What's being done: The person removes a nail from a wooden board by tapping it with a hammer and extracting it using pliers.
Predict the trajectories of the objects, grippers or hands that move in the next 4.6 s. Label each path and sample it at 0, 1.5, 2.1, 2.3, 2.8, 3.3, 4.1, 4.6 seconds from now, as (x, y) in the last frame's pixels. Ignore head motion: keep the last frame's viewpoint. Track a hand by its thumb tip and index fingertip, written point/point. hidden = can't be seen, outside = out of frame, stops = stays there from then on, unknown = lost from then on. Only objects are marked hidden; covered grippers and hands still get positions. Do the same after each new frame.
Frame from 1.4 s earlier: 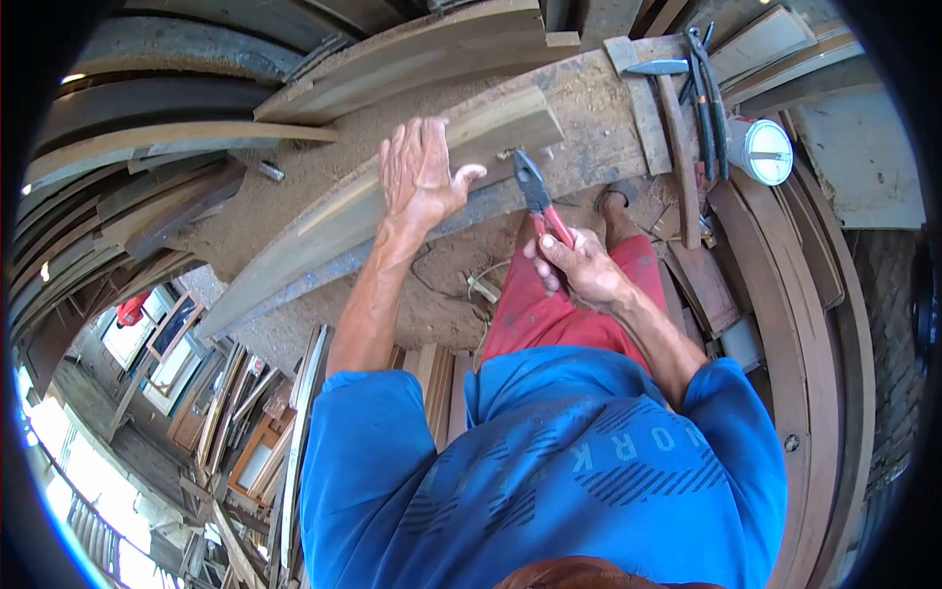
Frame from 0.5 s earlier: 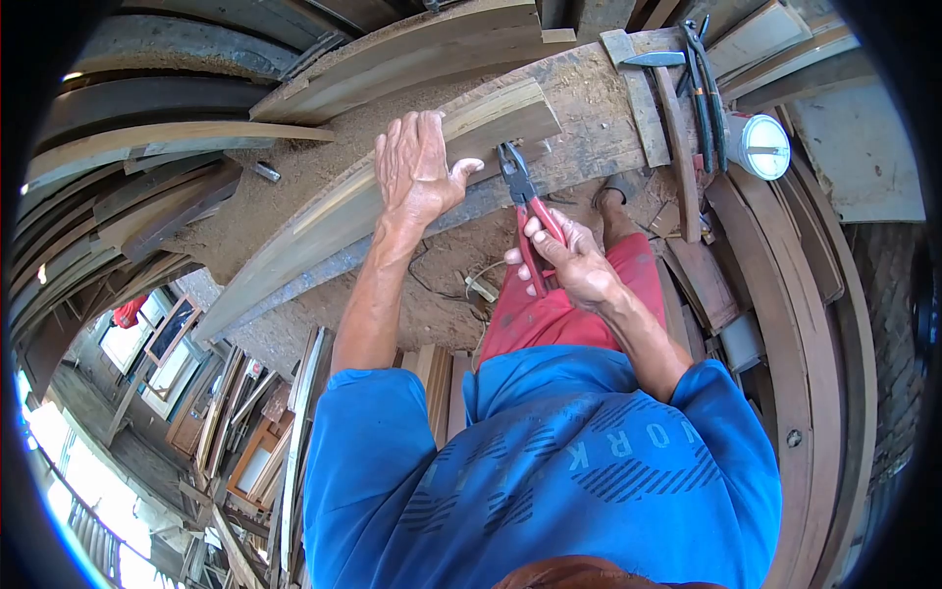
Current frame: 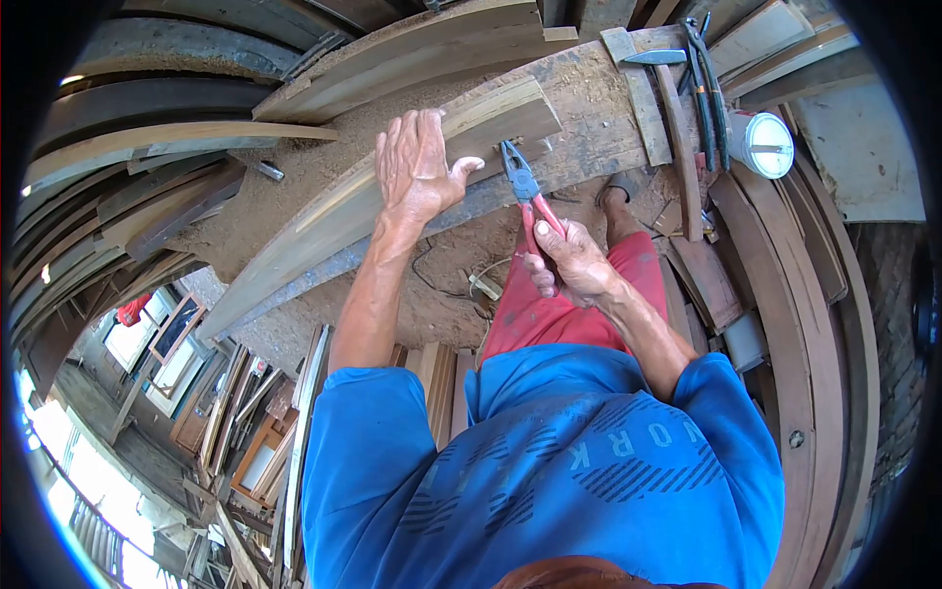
red-handled pliers: (530, 200) (566, 97) (523, 201) (521, 199) (523, 195) (522, 193) (533, 199) (522, 197)
right hand: (536, 222)/(536, 244) (526, 133)/(560, 136) (540, 244)/(526, 226) (539, 242)/(526, 229) (542, 240)/(527, 233) (537, 217)/(517, 223) (545, 250)/(532, 232) (532, 232)/(521, 229)

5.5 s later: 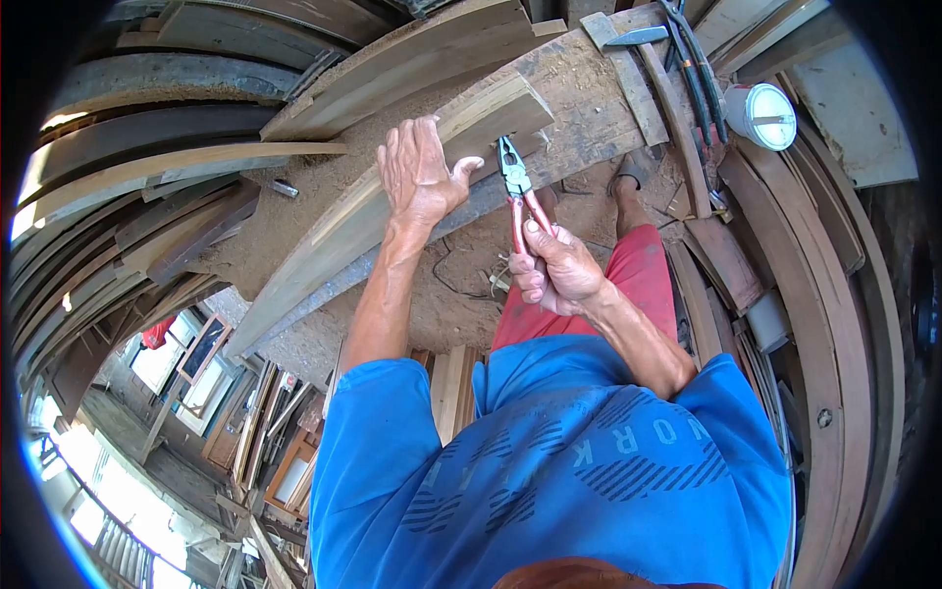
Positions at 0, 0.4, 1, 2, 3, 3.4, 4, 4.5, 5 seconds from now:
red-handled pliers: (521, 194) (524, 195) (532, 197) (523, 193) (532, 190) (524, 194) (527, 196) (564, 216) (524, 193)
right hand: (532, 219)/(529, 244) (536, 219)/(531, 243) (538, 232)/(528, 236) (524, 213)/(516, 240) (533, 209)/(522, 233) (521, 217)/(519, 244) (522, 221)/(522, 243) (561, 243)/(558, 249) (532, 232)/(525, 223)

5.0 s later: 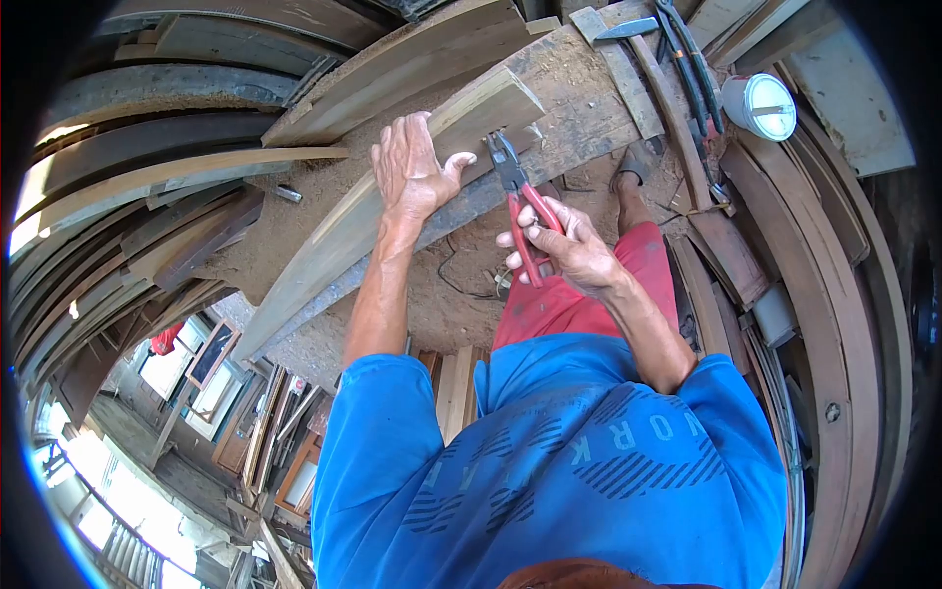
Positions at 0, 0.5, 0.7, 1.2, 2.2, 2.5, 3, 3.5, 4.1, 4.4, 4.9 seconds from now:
red-handled pliers: (518, 190) (517, 190) (517, 189) (517, 191) (524, 197) (549, 220) (520, 190) (520, 191) (526, 189) (521, 191) (518, 191)
right hand: (527, 228)/(521, 220) (521, 210)/(506, 229) (517, 213)/(508, 241) (519, 215)/(513, 243) (524, 225)/(523, 253) (553, 248)/(548, 251) (530, 227)/(522, 221) stops

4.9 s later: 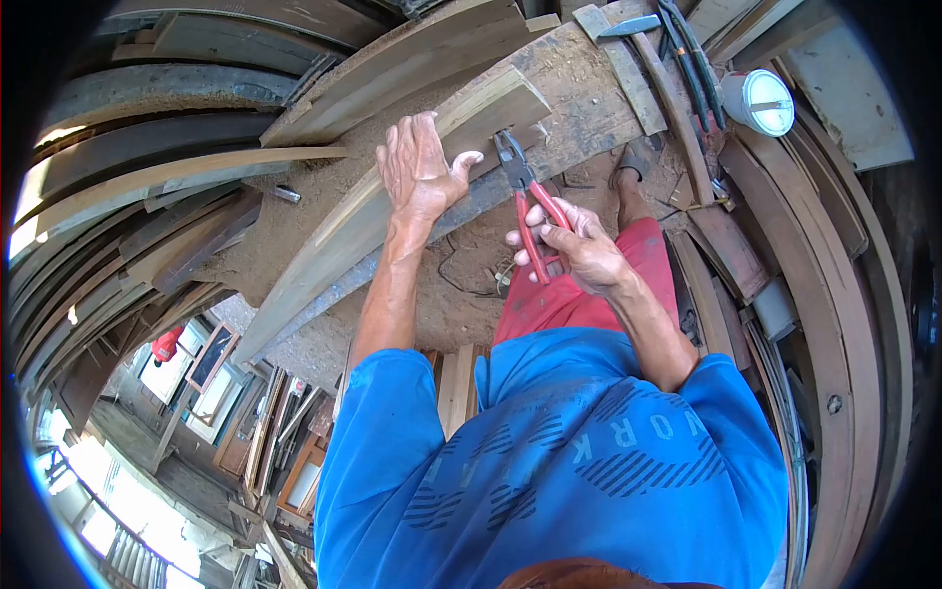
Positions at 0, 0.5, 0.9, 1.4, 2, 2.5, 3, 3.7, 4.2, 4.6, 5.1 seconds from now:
right hand: (541, 226)/(529, 219) (531, 206)/(517, 224) (530, 212)/(524, 239) (530, 220)/(529, 248) (544, 234)/(536, 227) (535, 207)/(525, 216) (530, 211)/(526, 241) (550, 237)/(537, 218) (541, 227)/(527, 212) (538, 204)/(522, 210) (536, 210)/(528, 237)

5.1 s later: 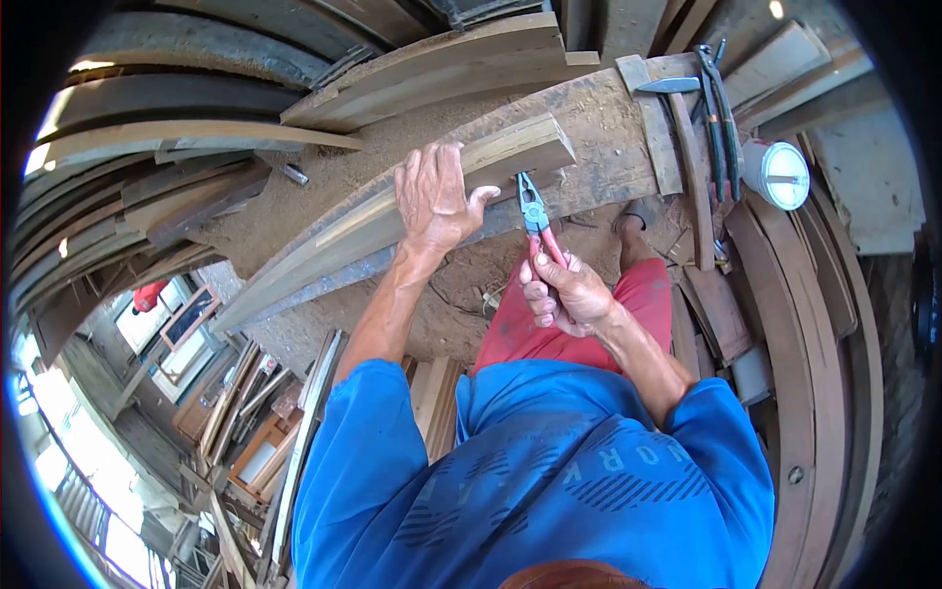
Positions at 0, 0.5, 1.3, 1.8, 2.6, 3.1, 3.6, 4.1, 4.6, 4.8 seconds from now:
red-handled pliers: (539, 231) (567, 256) (542, 206) (519, 201) (533, 221) (536, 235) stops
long pale wooden board: (368, 230) (366, 228) (345, 207) (352, 209) (367, 213) (365, 217) (367, 212) (366, 218) stops
left hand: (488, 191)/(458, 147) (488, 184)/(455, 136) (486, 159)/(461, 113) (486, 167)/(456, 118) (490, 185)/(457, 135) (490, 186)/(455, 135) (490, 184)/(456, 132) (490, 190)/(457, 143) stops
right hand: (540, 251)/(527, 276) (558, 277)/(552, 293) (550, 258)/(541, 245) (530, 255)/(515, 232) (534, 230)/(529, 255) (534, 254)/(533, 284) (536, 257)/(527, 263) (534, 240)/(519, 248) (535, 241)/(525, 267) (530, 243)/(530, 264)

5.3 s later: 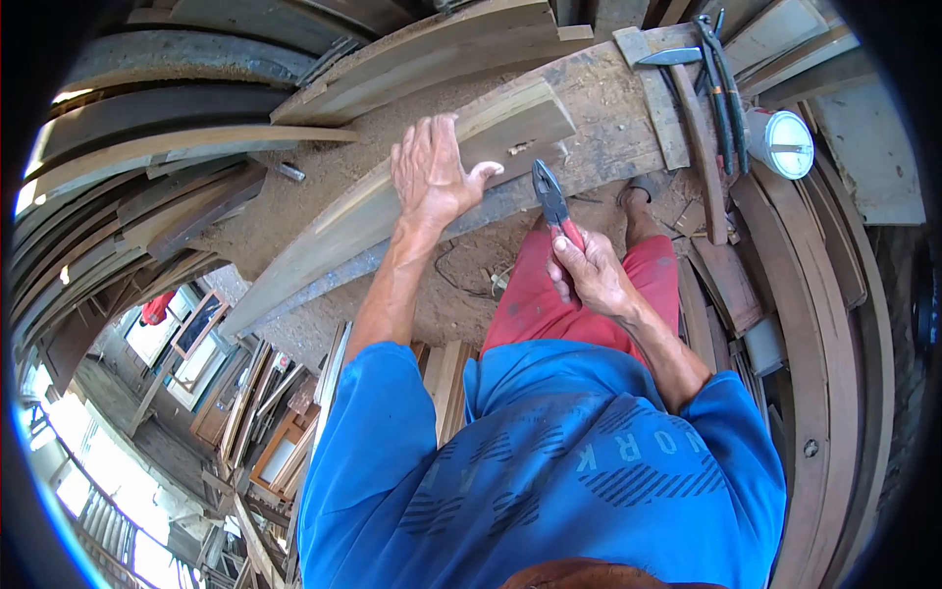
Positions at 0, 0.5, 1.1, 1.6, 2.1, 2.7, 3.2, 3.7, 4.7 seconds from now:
red-handled pliers: (559, 222) (541, 207) (545, 214) (544, 214) (548, 213) (548, 215) (559, 215) (558, 223) (541, 215)
right hand: (555, 239)/(553, 254) (550, 245)/(540, 239) (542, 234)/(531, 260) (543, 234)/(535, 262) (543, 235)/(541, 258) (546, 234)/(541, 263) (553, 235)/(557, 259) (565, 256)/(558, 248) (540, 237)/(529, 261)

